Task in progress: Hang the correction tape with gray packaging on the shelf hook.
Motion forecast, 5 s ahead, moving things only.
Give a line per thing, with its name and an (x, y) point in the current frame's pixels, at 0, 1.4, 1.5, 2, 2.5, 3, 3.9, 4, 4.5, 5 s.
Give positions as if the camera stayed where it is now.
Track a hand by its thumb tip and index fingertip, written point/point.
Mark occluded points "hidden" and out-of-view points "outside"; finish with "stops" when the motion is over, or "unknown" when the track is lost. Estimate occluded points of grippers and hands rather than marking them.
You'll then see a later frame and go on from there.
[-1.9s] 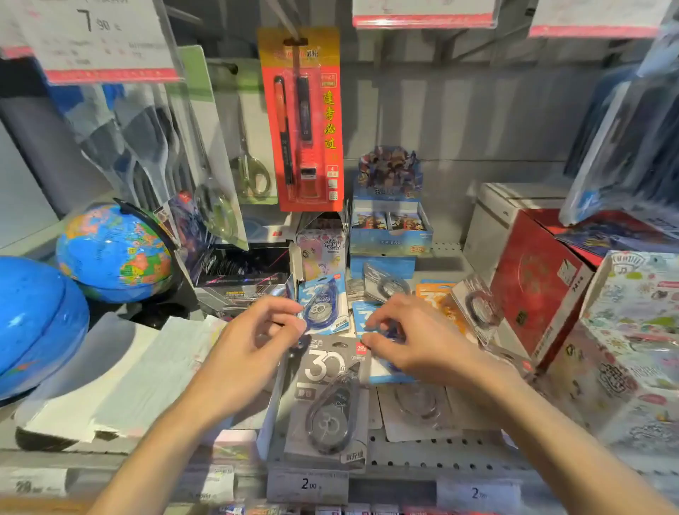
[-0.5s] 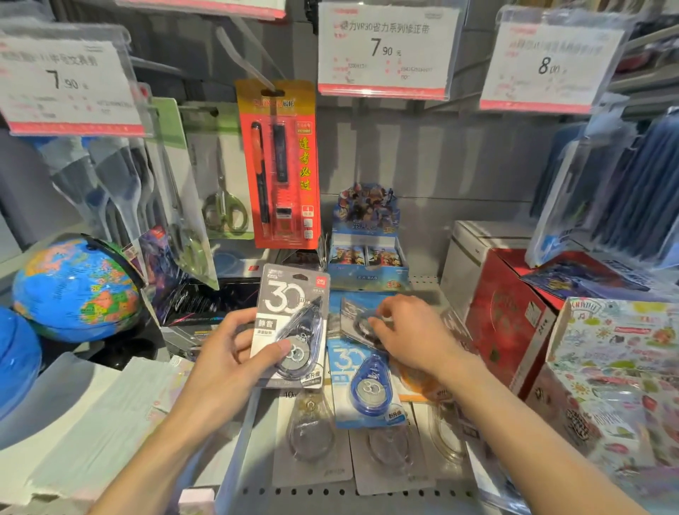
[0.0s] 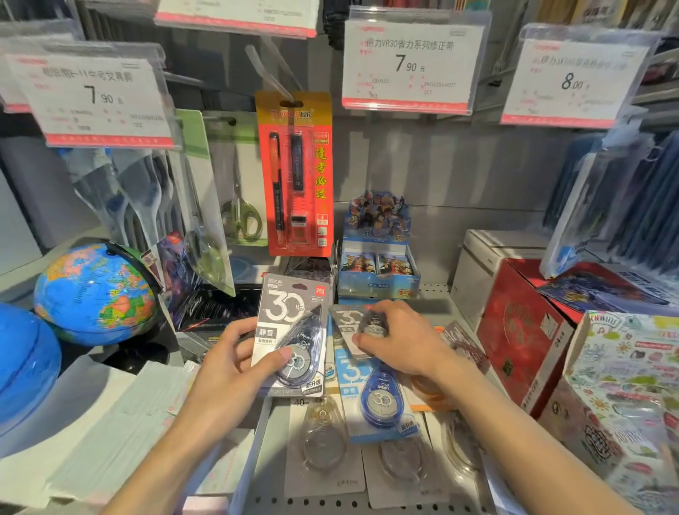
gray correction tape pack: (292, 336) (349, 303) (372, 289) (658, 247) outside outside (670, 128) (651, 128) (630, 155) (670, 207)
gray correction tape pack: (359, 327) (442, 312) (473, 299) outside outside outside (623, 179) (589, 173) (548, 168) outside
left hand: (285, 356)/(273, 327) (335, 332)/(325, 290) (363, 319)/(346, 276) (640, 284)/(573, 224) outside outside (622, 170)/(581, 113) (591, 175)/(579, 122) (580, 198)/(561, 145) (631, 236)/(614, 188)
right hand: (353, 334)/(367, 312) (447, 316)/(466, 291) (475, 304)/(493, 276) outside outside outside (668, 161)/(654, 141) (626, 160)/(618, 145) (570, 179)/(571, 171) outside/(663, 212)

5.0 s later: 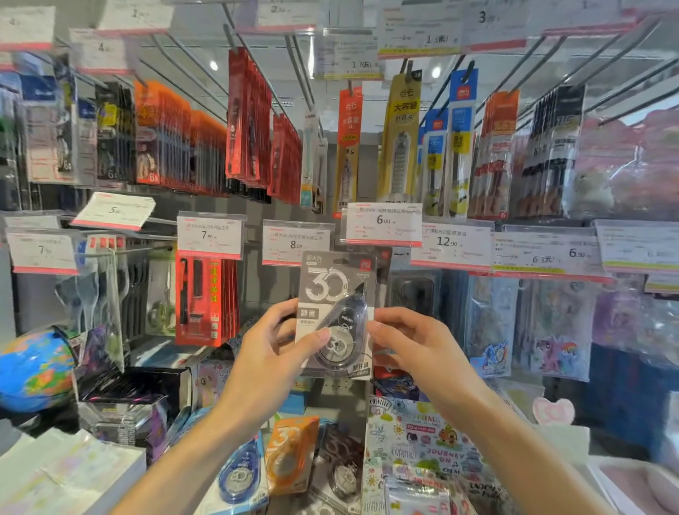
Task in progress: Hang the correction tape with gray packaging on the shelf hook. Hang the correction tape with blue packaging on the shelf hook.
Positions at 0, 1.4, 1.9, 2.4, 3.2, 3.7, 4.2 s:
gray correction tape pack: (335, 315) (373, 294) (367, 299) (368, 293) (362, 284) stops
left hand: (325, 333)/(316, 303) (340, 233)/(344, 220) (336, 248)/(338, 232) (346, 309)/(339, 276) (341, 292)/(335, 268) (326, 310)/(325, 298) (280, 403)/(281, 392)
right hand: (370, 323)/(364, 319) (394, 308)/(398, 295) (386, 311)/(392, 296) (386, 307)/(402, 280) (372, 289)/(390, 265) (399, 310)/(397, 306) (408, 390)/(403, 392)

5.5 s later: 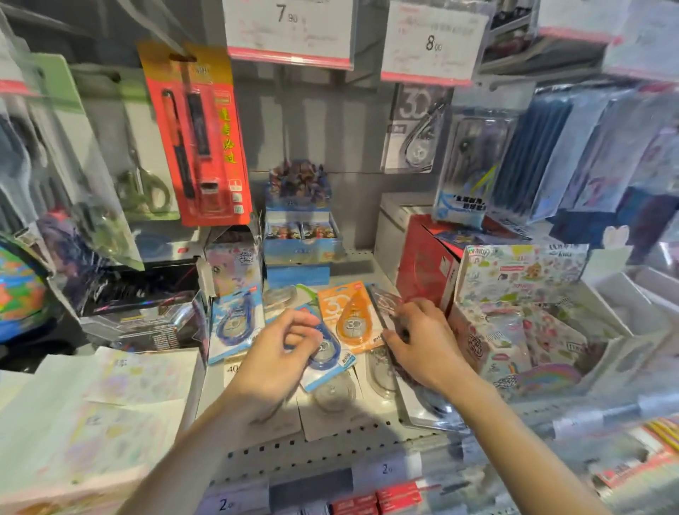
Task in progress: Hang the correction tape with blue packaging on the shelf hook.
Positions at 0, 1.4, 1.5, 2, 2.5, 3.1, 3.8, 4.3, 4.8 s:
gray correction tape pack: (388, 310) (345, 309) (340, 313) (335, 346) (323, 350) (318, 340) (257, 293) (339, 237) (394, 169)
gray correction tape pack: (429, 399) (429, 399) (429, 399) (414, 380) (424, 369) (362, 344) (283, 291) (446, 213) (572, 162)
left hand: (315, 337)/(319, 328) (333, 308)/(341, 305) (327, 311)/(337, 307) (309, 341)/(318, 338) (298, 342)/(309, 345) (308, 329)/(319, 329) (264, 297)/(257, 274) (375, 245)/(361, 219) (511, 152)/(483, 98)
right hand: (385, 331)/(395, 310) (396, 320)/(394, 297) (409, 326)/(406, 310) (413, 394)/(422, 359) (423, 384)/(434, 346) (369, 371)/(383, 320) (297, 309)/(312, 277) (460, 236)/(457, 216) (593, 180)/(571, 156)

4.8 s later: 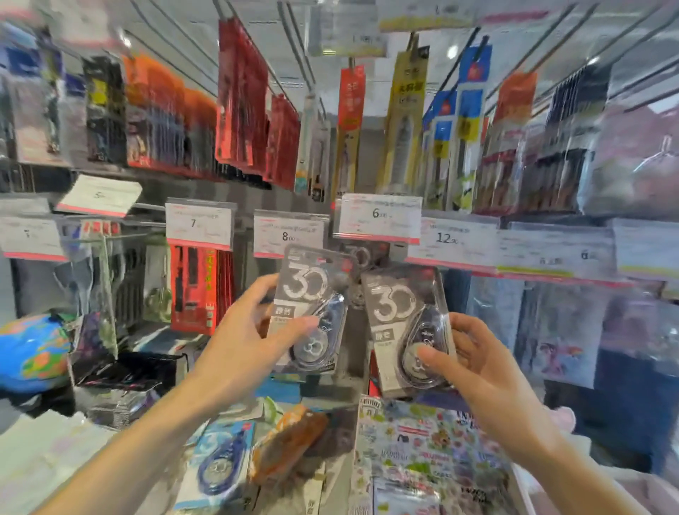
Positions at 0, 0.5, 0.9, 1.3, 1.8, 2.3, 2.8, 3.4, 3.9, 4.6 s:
gray correction tape pack: (310, 310) (307, 275) (290, 273) (286, 276) (289, 269) (309, 299) (352, 313) (380, 304) (369, 295) (364, 286)
gray correction tape pack: (410, 330) (399, 320) (378, 293) (374, 301) (364, 282) (367, 279) hidden hidden hidden hidden
left hand: (317, 318)/(305, 276) (311, 289)/(301, 238) (300, 284)/(292, 238) (291, 283)/(281, 244) (288, 275)/(281, 244) (304, 302)/(300, 273) (343, 314)/(342, 289) (334, 231)/(335, 217) (331, 242)/(334, 224) (341, 296)/(337, 269)
right hand: (425, 350)/(431, 323) (412, 335)/(423, 305) (389, 312)/(399, 286) (381, 306)/(409, 266) (369, 284)/(396, 257) (386, 307)/(383, 306) (363, 333)/(374, 317) (395, 317)/(403, 301) (386, 308)/(398, 292) (376, 297)/(401, 262)

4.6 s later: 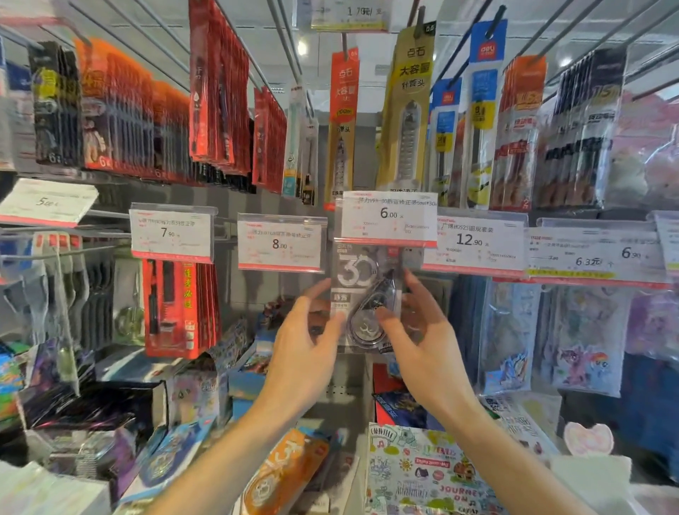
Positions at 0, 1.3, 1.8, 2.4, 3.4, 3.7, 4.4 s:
gray correction tape pack: (366, 295) (359, 281) stops
blue correction tape pack: (164, 462) (164, 462) (164, 462) (164, 462) (192, 427) (175, 432) (132, 445)
left hand: (341, 309)/(336, 278) (304, 378)/(304, 369) (175, 452)/(180, 439) (86, 441)/(89, 427) (128, 444)/(135, 427) (161, 442)/(166, 421) (121, 459)/(128, 424)
right hand: (382, 307)/(406, 266) (418, 367)/(413, 367) (332, 429)/(329, 427) (202, 437)/(200, 437) (200, 429)/(222, 405) (197, 433)/(209, 409) outside/(221, 505)

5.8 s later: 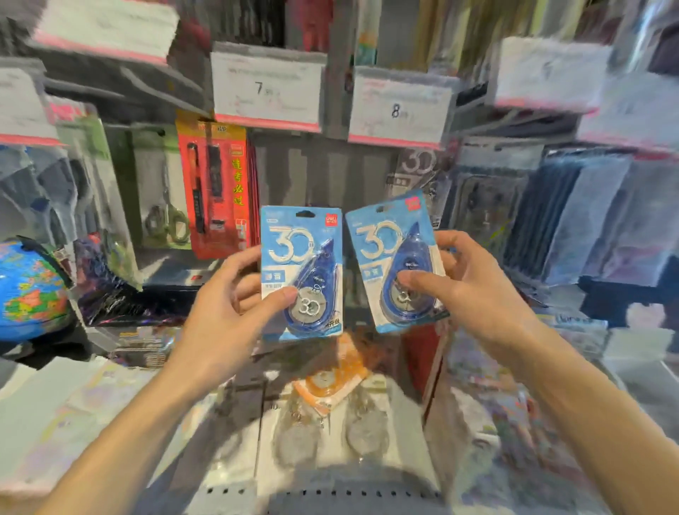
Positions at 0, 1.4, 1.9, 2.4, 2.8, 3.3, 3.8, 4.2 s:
blue correction tape pack: (301, 272) (484, 133) (457, 138) (423, 159) (423, 161) (467, 193) (505, 216) (564, 203)
blue correction tape pack: (397, 262) outside (639, 175) (517, 178) (492, 174) outside stops
white 6.00 price tag: (550, 74) (551, 56) (528, 70) (508, 88) (508, 88) (508, 88) (508, 88) (511, 82)
left hand: (289, 297)/(277, 254) (476, 173)/(444, 89) (453, 171)/(404, 99) (418, 189)/(369, 129) (415, 189)/(374, 136) (435, 213)/(423, 172) (451, 174)/(450, 127) (494, 99)/(511, 44)
right hand: (401, 278)/(415, 250) (554, 222)/(542, 186) (520, 198)/(523, 157) (457, 188)/(477, 154) (441, 191)/(447, 177) (477, 215)/(467, 201) (501, 240)/(489, 209) (545, 233)/(533, 201)

